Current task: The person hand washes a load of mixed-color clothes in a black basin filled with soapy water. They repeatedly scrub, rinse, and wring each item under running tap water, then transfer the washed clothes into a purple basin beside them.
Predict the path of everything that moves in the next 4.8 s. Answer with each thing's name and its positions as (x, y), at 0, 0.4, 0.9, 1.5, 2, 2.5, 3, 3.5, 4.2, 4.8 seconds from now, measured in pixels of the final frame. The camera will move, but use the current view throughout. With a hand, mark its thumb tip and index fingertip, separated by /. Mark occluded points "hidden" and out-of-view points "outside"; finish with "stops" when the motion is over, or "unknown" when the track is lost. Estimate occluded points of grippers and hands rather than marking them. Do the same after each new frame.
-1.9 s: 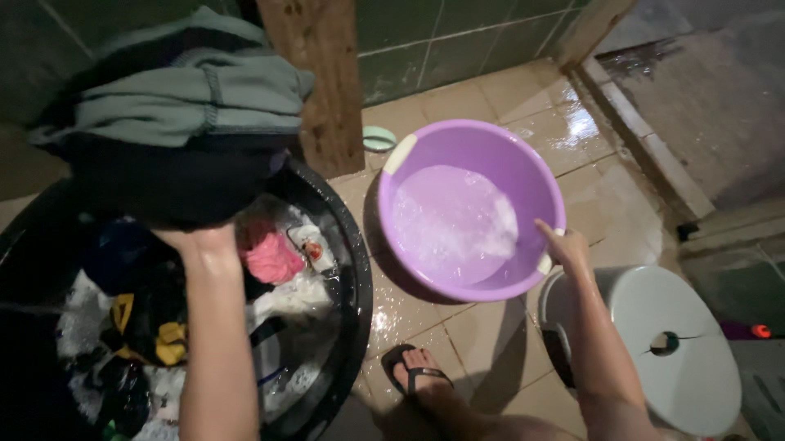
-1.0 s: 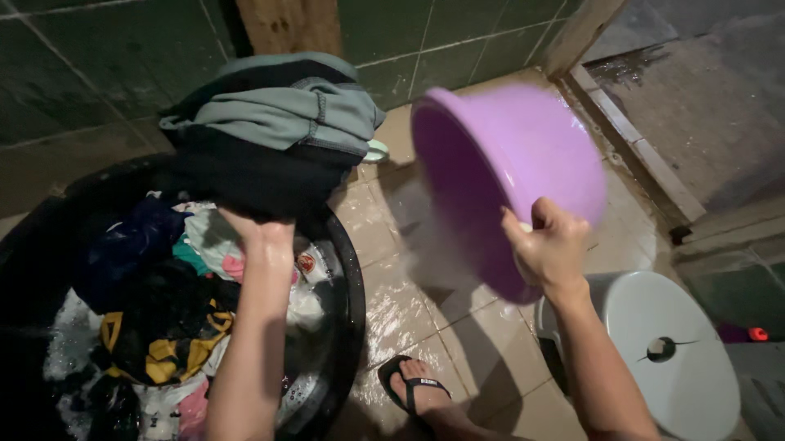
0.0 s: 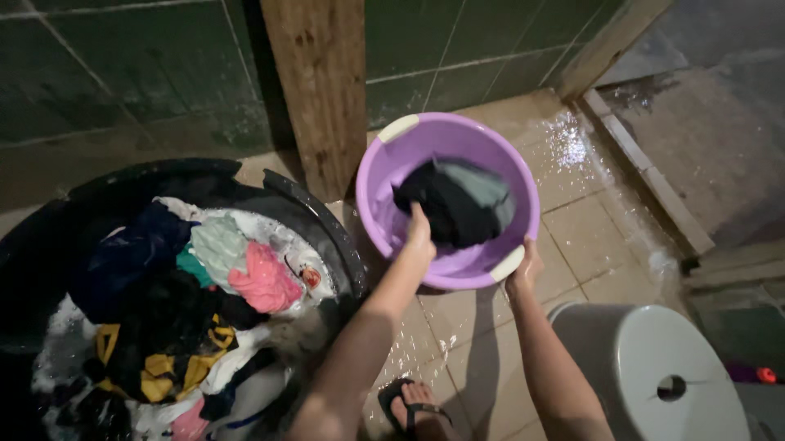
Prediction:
purple plastic basin: (448, 200) (453, 186) (454, 173) stops
black and gray garment: (454, 202) (439, 212) stops
white garment with red print: (245, 349) (245, 349) (245, 349) (245, 349) (245, 349) (245, 349) (245, 349) (245, 349) (245, 349) (202, 349)
navy blue garment: (129, 257) (129, 257) (129, 257) (129, 257) (129, 257) (153, 280) (200, 292) (81, 257) stops
black and yellow garment: (166, 339) (166, 339) (166, 339) (92, 335) (73, 397) (50, 396) outside (30, 335) outside outside
white striped garment: hidden hidden hidden hidden hidden (90, 397) (90, 397) (90, 397) (143, 382) (138, 347)
left hand: (416, 197)/(430, 204) (337, 192)/(345, 185) (138, 348)/(73, 337) (127, 321)/(93, 301) (158, 366)/(83, 372) (157, 375)/(134, 378) (185, 415)/(163, 420) (162, 331)/(111, 286) (161, 400)/(116, 357) (208, 369)/(150, 355)
right hand: (529, 235)/(518, 237) (459, 218)/(478, 197) (191, 342)/(162, 292) (204, 302)/(172, 265) (85, 370)/(20, 322) (136, 342)/(113, 308) (179, 343)/(169, 307) (183, 320)/(139, 274) (178, 317)/(132, 275) (206, 373)/(162, 354)

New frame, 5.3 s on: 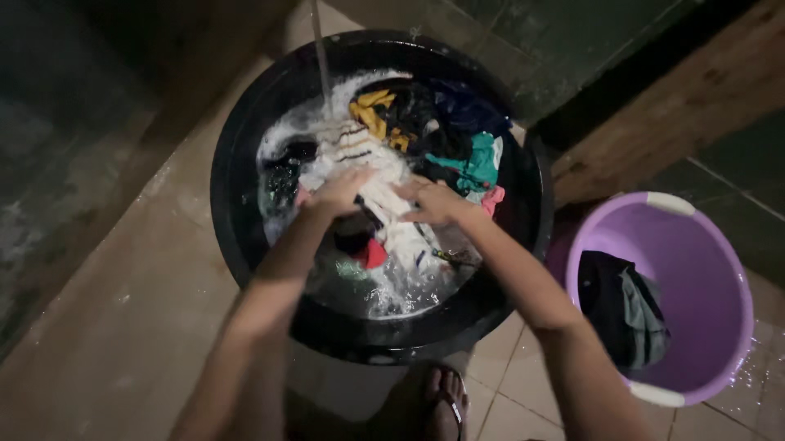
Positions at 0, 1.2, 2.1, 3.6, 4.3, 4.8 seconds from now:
white garment with red print: (407, 235) (414, 183) (414, 226) (476, 145) (395, 267) (388, 255)
left hand: (377, 213)/(361, 160) (374, 203)/(364, 165) (355, 241)/(354, 211) (419, 178)/(416, 158) (360, 302)/(337, 282) (369, 218)/(360, 204)
right hand: (399, 218)/(397, 191) (396, 201)/(382, 180) (404, 291)/(385, 273) (571, 53)/(571, 52) (386, 164)/(381, 128) (393, 234)/(400, 221)

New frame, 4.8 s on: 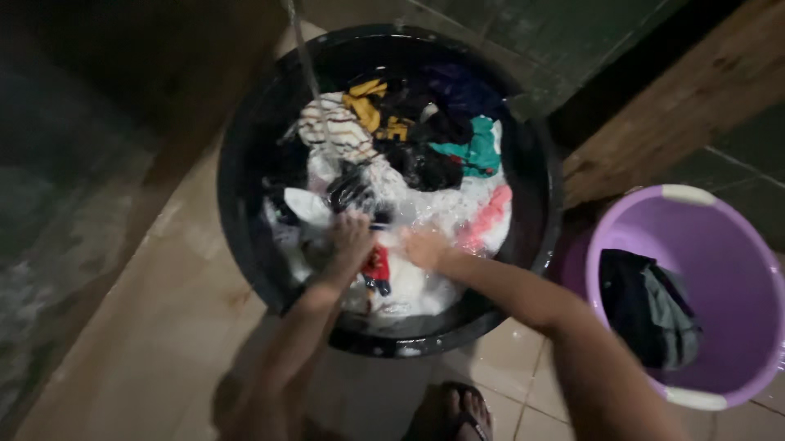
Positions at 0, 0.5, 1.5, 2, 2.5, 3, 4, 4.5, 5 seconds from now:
white garment with red print: (399, 269) (392, 254) (417, 250) (446, 258) (419, 243) (397, 248) (466, 186) (406, 248) (433, 191)
left hand: (377, 233)/(367, 219) (358, 226)/(350, 221) (361, 205)/(381, 198) (392, 225)/(403, 223) (372, 234)/(358, 215) (359, 247)/(355, 237) (470, 234)/(495, 165) (414, 252)/(406, 222) (432, 263)/(431, 232)
right hand: (402, 247)/(409, 234) (413, 245)/(412, 225) (476, 231)/(479, 208) (552, 250)/(541, 228) (468, 265)/(447, 226) (420, 250)/(407, 227) (471, 228)/(479, 167) (405, 238)/(402, 232) (459, 203)/(459, 169)

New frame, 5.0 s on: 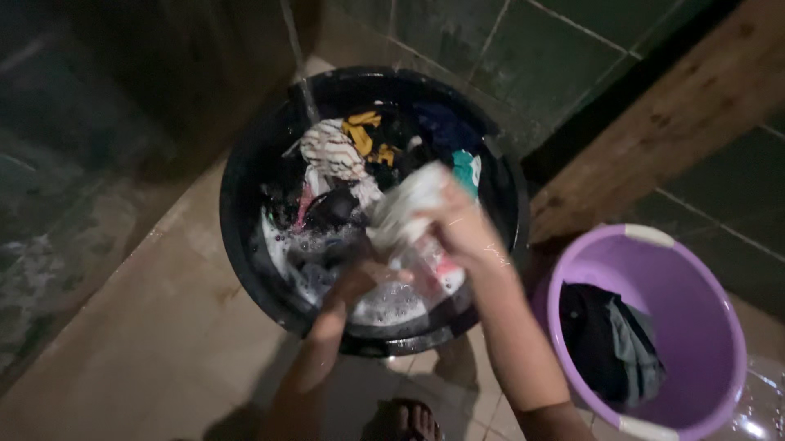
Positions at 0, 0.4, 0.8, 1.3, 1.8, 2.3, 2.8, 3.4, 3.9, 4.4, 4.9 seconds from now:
white garment with red print: (411, 211) (418, 226) (421, 220) (431, 244) (515, 254) (594, 262) stops
pink garment: (439, 260) (439, 260) (439, 260) (441, 265) (442, 269) (429, 203) (381, 227) (379, 236) (381, 215) (375, 223) (370, 219)
left hand: (402, 268)/(402, 241) (424, 243)/(424, 210) (393, 194)/(396, 195) (418, 230)/(426, 230) (416, 274)/(413, 260) (376, 164)/(400, 176) (389, 198)/(396, 198) (365, 240)/(359, 224) (387, 227)/(382, 219) (363, 190)/(379, 198) (359, 199)/(354, 207)
right hand: (423, 213)/(424, 185) (473, 245)/(456, 247) (454, 198)/(442, 199) (461, 232)/(468, 243) (559, 243)/(589, 224) (457, 204)/(435, 199) (406, 192)/(407, 207) (376, 255)/(383, 224) (384, 216)/(390, 211) (356, 214)/(368, 219) (384, 207)/(392, 206)

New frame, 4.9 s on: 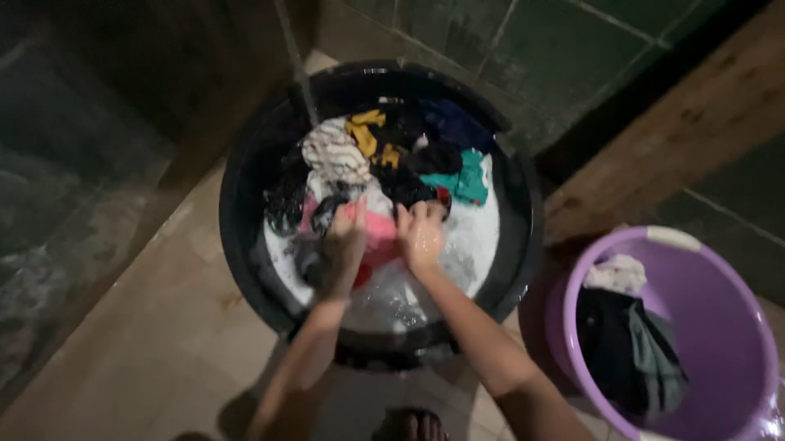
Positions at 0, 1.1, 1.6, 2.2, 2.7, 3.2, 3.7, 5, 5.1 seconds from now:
pink garment: (379, 229) (413, 205) (437, 215) (639, 311) (617, 304) stops
small black garment: (328, 212) (328, 212) (328, 212) (338, 249) (414, 172) (385, 231) (393, 213) (373, 218) (393, 215)
left hand: (367, 208)/(362, 216) (385, 166)/(387, 167) (435, 200)/(438, 208) (366, 258)/(352, 238) (441, 102)/(402, 109) (372, 200)/(386, 198) (365, 200)/(361, 205) (362, 194)/(378, 188) (382, 189)/(390, 188)
right hand: (394, 217)/(402, 215) (453, 192)/(430, 186) (456, 207)/(443, 212) (637, 259)/(677, 260) (429, 176)/(410, 165) (359, 199)/(371, 218) (417, 202)/(424, 187) (365, 201)/(373, 205) (394, 185)/(395, 196)

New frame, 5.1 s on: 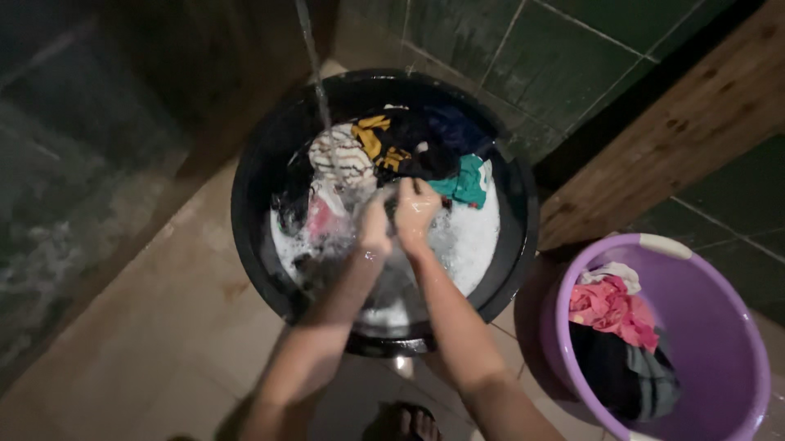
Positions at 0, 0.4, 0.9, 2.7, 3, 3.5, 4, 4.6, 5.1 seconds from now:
small black garment: (391, 212) (378, 229) hidden (624, 308) stops
mint green garment with pink trim: hidden hidden hidden (389, 262) (402, 230) (391, 231) (385, 226) (384, 203) (394, 224)
red garment: (363, 279) (363, 279) (363, 279) (363, 288) (379, 260) (330, 248) (315, 239) stops
left hand: (382, 188)/(389, 187) (359, 217)/(353, 214) (372, 216)/(362, 208) (380, 252)/(371, 253) (381, 217)/(379, 215) (330, 210)/(311, 209) (372, 232)/(362, 213) (345, 167)/(367, 166) (385, 210)/(388, 218)
right hand: (393, 183)/(394, 194) (406, 203)/(416, 207) (382, 230)/(386, 207) (488, 226)/(478, 218) (395, 258)/(402, 228) (413, 220)/(418, 213) (378, 237)/(374, 212) (412, 198)/(404, 181) (389, 205)/(391, 213)

